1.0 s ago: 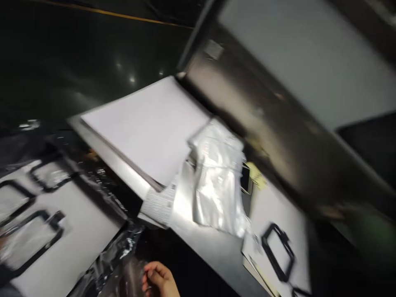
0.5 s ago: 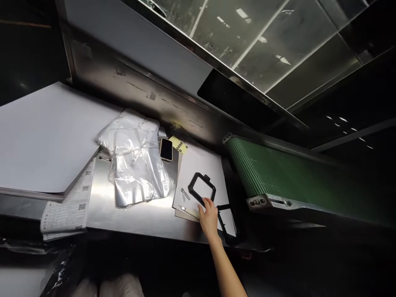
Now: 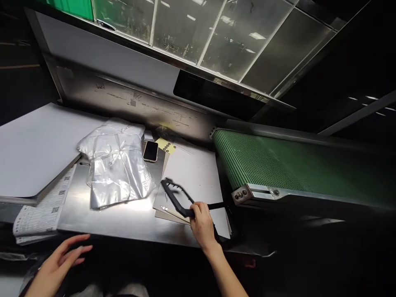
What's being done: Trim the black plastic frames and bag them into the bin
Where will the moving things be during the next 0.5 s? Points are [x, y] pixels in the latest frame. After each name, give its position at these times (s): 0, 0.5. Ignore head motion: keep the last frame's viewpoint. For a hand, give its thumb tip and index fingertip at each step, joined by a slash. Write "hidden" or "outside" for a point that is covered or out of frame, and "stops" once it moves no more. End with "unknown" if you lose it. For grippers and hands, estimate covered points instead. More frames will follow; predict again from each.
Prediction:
black plastic frame: [181, 200] [198, 280]
left hand: [94, 236]/[100, 234] [157, 270]/[159, 266]
right hand: [187, 211]/[187, 206] [193, 248]/[197, 261]

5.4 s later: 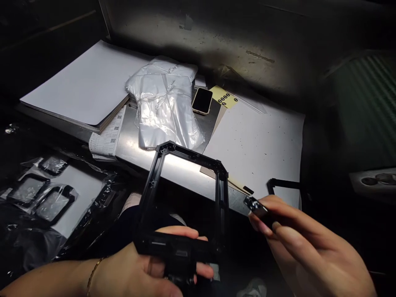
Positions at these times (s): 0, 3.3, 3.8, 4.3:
black plastic frame: [184, 206] [213, 227] [213, 227] [174, 188]
metal nail clipper: [257, 209] hidden [210, 238] [225, 199]
left hand: outside/[200, 236] [193, 267]/[221, 273] outside/[223, 246] [203, 257]/[203, 232]

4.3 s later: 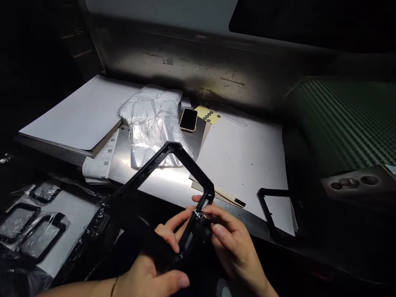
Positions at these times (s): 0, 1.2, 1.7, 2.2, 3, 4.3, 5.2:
black plastic frame: [158, 210] [198, 234] [191, 239] [192, 244] [191, 245] [192, 242] [193, 240]
metal nail clipper: [204, 217] hidden [186, 259] [202, 254] [187, 256] [194, 242] [225, 184]
left hand: [184, 280]/[183, 253] [178, 252]/[185, 229] [175, 255]/[181, 232] [164, 254]/[175, 236] [169, 262]/[176, 238] [163, 248]/[175, 230] [169, 246]/[174, 228]

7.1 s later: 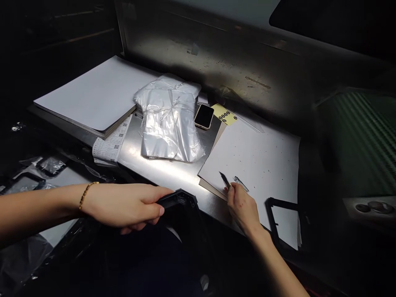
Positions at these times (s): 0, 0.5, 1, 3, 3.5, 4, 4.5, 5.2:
black plastic frame: [183, 227] [174, 226] [171, 230] [168, 237] [171, 237] [175, 236] [183, 227] [178, 224]
cream-handled craft knife: [230, 186] [220, 197] [200, 220] [197, 227] [210, 203] [218, 188] [224, 179] [226, 184]
left hand: [166, 208]/[172, 212] [157, 211]/[162, 221] [152, 213]/[162, 220] [157, 218]/[166, 224] [159, 220]/[164, 223] [164, 211]/[165, 220] [170, 203]/[171, 211] [171, 207]/[176, 214]

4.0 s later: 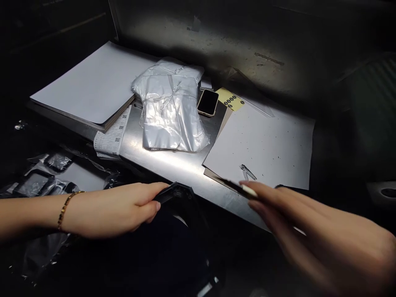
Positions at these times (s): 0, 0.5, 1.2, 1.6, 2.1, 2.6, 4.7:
black plastic frame: [179, 227] [188, 218] [183, 215] [180, 216] [185, 217] [183, 216] [183, 228]
cream-handled craft knife: [225, 177] [230, 167] [233, 171] [233, 171] [233, 171] [233, 171] [240, 198]
left hand: [167, 202]/[169, 211] [173, 194]/[175, 202] [174, 198]/[181, 205] [170, 202]/[175, 208] [169, 198]/[177, 194] [173, 203]/[185, 200] [164, 203]/[170, 196]

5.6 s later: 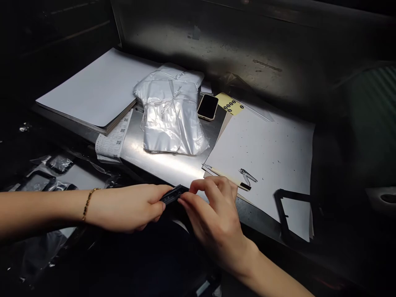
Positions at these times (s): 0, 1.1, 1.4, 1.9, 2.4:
black plastic frame: [179, 223] [174, 232] [133, 204] [114, 188] [136, 195]
clear plastic bag: hidden [171, 120] [160, 119] [155, 115] [117, 215]
left hand: [167, 202]/[176, 199] [145, 229]/[157, 215] [111, 194]/[109, 198] [108, 168]/[111, 174] [112, 182]/[114, 190]
right hand: [187, 193]/[185, 198] [188, 239]/[195, 240] [166, 149]/[166, 145] [152, 131]/[155, 133] [141, 171]/[143, 180]

